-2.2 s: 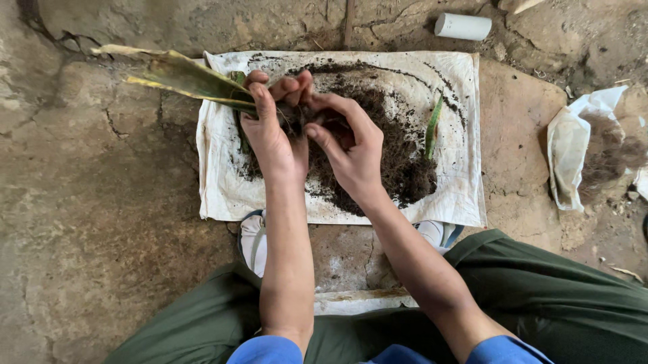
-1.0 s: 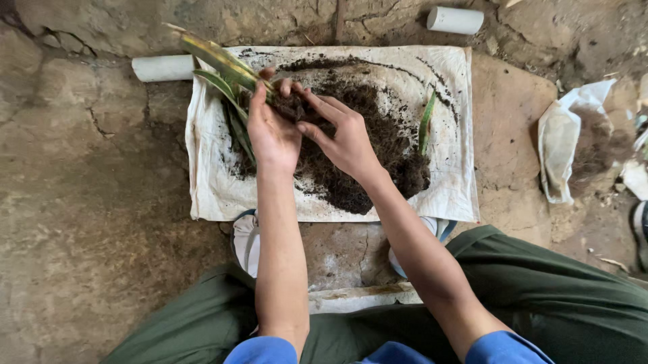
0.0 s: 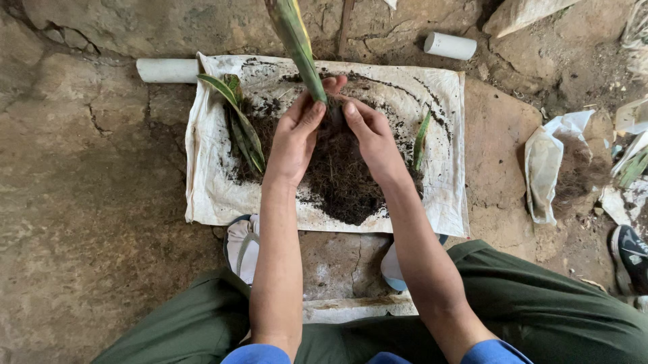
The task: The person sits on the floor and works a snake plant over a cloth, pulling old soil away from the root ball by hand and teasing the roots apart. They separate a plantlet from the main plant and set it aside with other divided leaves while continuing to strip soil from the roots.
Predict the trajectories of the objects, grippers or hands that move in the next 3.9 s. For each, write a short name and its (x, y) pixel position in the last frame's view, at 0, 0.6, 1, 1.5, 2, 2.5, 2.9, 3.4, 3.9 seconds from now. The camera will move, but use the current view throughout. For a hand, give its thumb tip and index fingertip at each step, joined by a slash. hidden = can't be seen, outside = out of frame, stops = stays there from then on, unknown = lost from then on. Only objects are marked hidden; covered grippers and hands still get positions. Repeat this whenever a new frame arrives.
yellow-edged snake plant with root ball: (307, 67) (306, 67) (298, 94) (292, 111) (286, 113) (288, 115) (284, 105) (285, 97) (285, 94)
left hand: (322, 105)/(333, 83) (325, 105)/(333, 86) (323, 108)/(319, 94) (331, 116)/(320, 103) (319, 117)/(310, 104) (307, 115)/(318, 105) (316, 112)/(319, 99) (318, 107)/(312, 82) (322, 108)/(320, 90)
right hand: (345, 106)/(327, 101) (338, 112)/(336, 100) (354, 105)/(345, 91) (342, 129)/(352, 91) (334, 131)/(338, 94) (336, 131)/(339, 92) (331, 134)/(344, 98) (356, 116)/(346, 86) (346, 119)/(347, 91)

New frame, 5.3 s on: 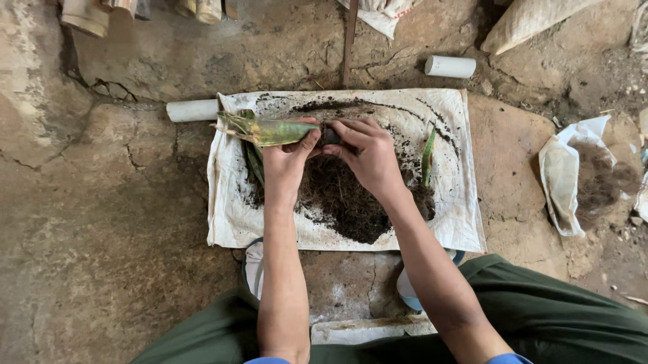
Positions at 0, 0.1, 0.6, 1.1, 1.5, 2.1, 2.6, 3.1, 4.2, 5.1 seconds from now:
yellow-edged snake plant with root ball: (282, 131) (283, 131) (282, 131) (298, 118) (300, 124) (295, 106) (293, 123) (291, 127) (295, 120) (301, 122)
right hand: (326, 152)/(333, 119) (326, 150)/(333, 120) (324, 148)/(328, 123) (341, 128)/(325, 124) (353, 122)/(342, 116) (332, 138)/(329, 121) (327, 153)/(329, 127) (324, 152)/(325, 124) (344, 143)/(340, 122) (367, 135)/(360, 134)

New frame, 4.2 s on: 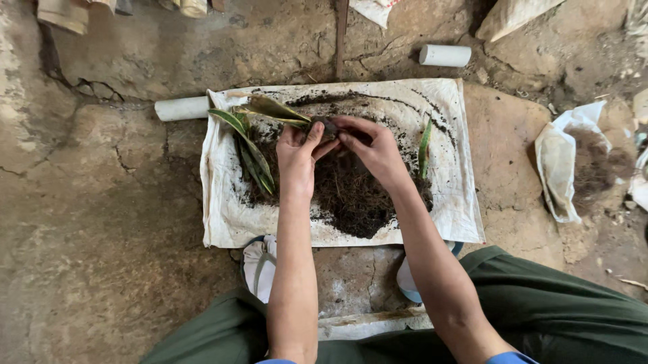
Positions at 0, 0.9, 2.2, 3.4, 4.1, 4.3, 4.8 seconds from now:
yellow-edged snake plant with root ball: (289, 116) (295, 118) (284, 124) (275, 133) (268, 135) (275, 135) (283, 127)
left hand: (317, 125)/(313, 122) (314, 131)/(314, 116) (308, 137)/(305, 123) (309, 139)/(301, 128) (301, 135)/(296, 131) (310, 144)/(303, 136) (335, 132)/(298, 118)
right hand: (340, 138)/(335, 116) (363, 129)/(355, 128) (342, 141)/(331, 112) (330, 139)/(334, 121) (320, 158)/(316, 120) (324, 164)/(317, 125) (328, 148)/(317, 124)

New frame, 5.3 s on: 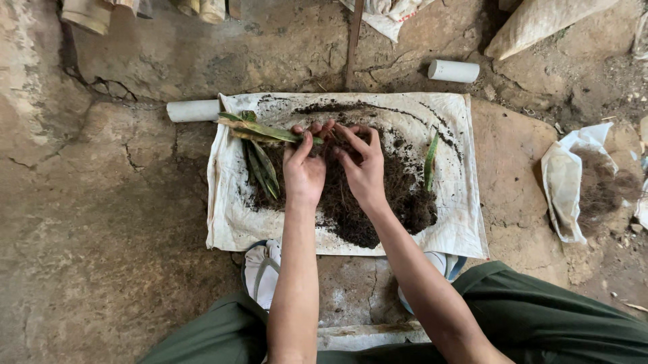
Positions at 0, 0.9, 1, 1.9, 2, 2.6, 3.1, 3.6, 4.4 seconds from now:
yellow-edged snake plant with root ball: (282, 135) (277, 121) (275, 117) (268, 120) (261, 118) (268, 111) (258, 113) (274, 112) (281, 116)
left hand: (307, 137)/(302, 134) (305, 134)/(310, 129) (301, 129)/(310, 126) (293, 125)/(311, 134) (284, 124)/(302, 134) (288, 126)/(303, 132) (278, 127)/(294, 127) (307, 126)/(309, 109) (306, 123)/(317, 114)
right hand: (337, 152)/(339, 126) (325, 158)/(329, 145) (323, 158)/(326, 144) (321, 157)/(326, 141) (317, 163)/(322, 148) (361, 136)/(349, 143) (320, 164)/(325, 144) (345, 141)/(350, 120) (360, 135)/(354, 123)

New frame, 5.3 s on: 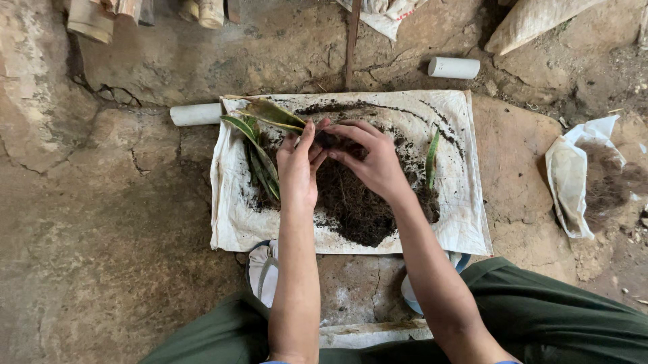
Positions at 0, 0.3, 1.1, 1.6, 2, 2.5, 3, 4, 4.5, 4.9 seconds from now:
yellow-edged snake plant with root ball: (289, 121) (292, 110) (317, 108) (313, 115) (268, 121) (287, 112) (297, 106) (319, 106) (271, 125) (282, 127)
left hand: (307, 127)/(313, 122) (298, 126)/(313, 114) (325, 134)/(332, 124) (330, 134)/(335, 131) (286, 125)/(295, 123) (298, 135)/(300, 112) (301, 134)/(304, 107) (324, 154)/(316, 106) (270, 128)/(288, 122) (288, 131)/(308, 123)
right hand: (335, 154)/(333, 130) (337, 146)/(340, 124) (339, 140)/(346, 123) (337, 141)/(336, 128) (359, 137)/(364, 104) (382, 116)/(386, 92) (368, 125)/(363, 113) (339, 152)/(326, 130) (307, 169)/(305, 146) (327, 149)/(328, 138)

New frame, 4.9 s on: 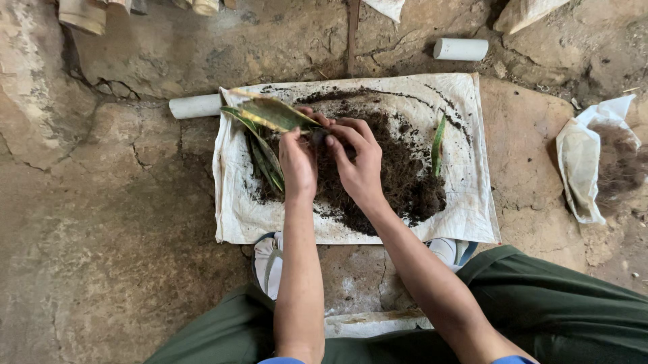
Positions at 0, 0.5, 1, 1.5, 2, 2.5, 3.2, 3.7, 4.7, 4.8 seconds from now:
yellow-edged snake plant with root ball: (283, 117) (294, 119) (290, 122) (276, 128) (289, 128) (285, 123) (284, 125) (283, 125) (251, 132) (250, 130)
left hand: (290, 121)/(310, 113) (311, 127)/(324, 115) (319, 129)/(317, 119) (294, 132)/(289, 118) (301, 129)/(299, 120) (300, 130)/(299, 121) (299, 135)/(298, 117) (293, 131)/(294, 116) (268, 127)/(283, 128) (276, 126)/(283, 123)
right hand: (329, 139)/(331, 127) (344, 129)/(347, 122) (326, 149)/(326, 135) (361, 130)/(354, 129) (340, 179)/(337, 174) (339, 170)/(337, 164) (335, 171)/(332, 168) (318, 155)/(317, 143) (309, 161)/(309, 145) (305, 161)/(310, 137)

